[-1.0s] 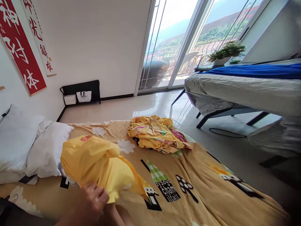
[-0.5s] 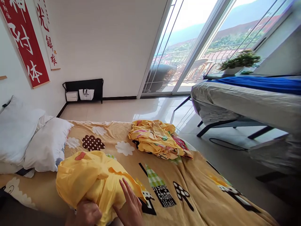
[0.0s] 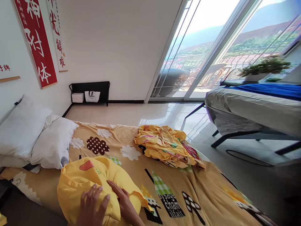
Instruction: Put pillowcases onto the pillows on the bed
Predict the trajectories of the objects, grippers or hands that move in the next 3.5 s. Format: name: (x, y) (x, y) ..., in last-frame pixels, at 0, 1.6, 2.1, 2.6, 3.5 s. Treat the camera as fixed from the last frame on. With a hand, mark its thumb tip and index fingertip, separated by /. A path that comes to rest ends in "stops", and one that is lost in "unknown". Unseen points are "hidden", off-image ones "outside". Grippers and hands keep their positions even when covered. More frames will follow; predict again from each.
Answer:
white pillow in yellow pillowcase: (96, 188) (119, 171) (117, 162) (106, 184) (114, 175)
right hand: (111, 198)/(106, 182) (149, 186)/(149, 191) unknown

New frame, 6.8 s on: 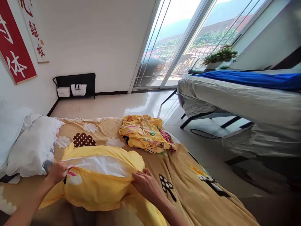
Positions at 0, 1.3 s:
white pillow in yellow pillowcase: (99, 177) (93, 185)
left hand: (70, 168)/(66, 173) (66, 164)/(66, 167)

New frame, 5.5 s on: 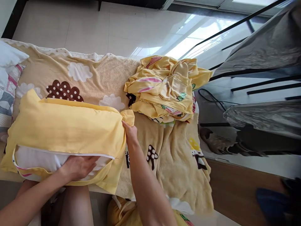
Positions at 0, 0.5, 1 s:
left hand: (93, 166)/(100, 155) (72, 168)/(84, 163) (28, 111)/(26, 119)

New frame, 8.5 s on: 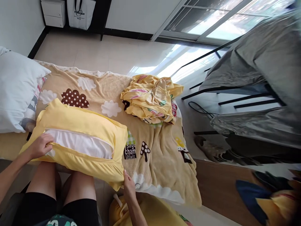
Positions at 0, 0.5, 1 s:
left hand: (52, 142)/(46, 145) (69, 126)/(67, 129) (91, 165)/(87, 160)
right hand: (126, 166)/(123, 170) (124, 161)/(123, 166) (113, 147)/(110, 149)

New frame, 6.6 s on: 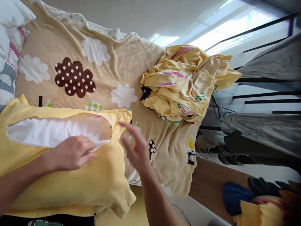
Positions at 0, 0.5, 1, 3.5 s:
white pillow in yellow pillowcase: (63, 157) (58, 174) (65, 130) (72, 131)
right hand: (119, 132)/(118, 123) (103, 161)/(125, 166) (110, 178)/(114, 185) (131, 171)/(125, 173)

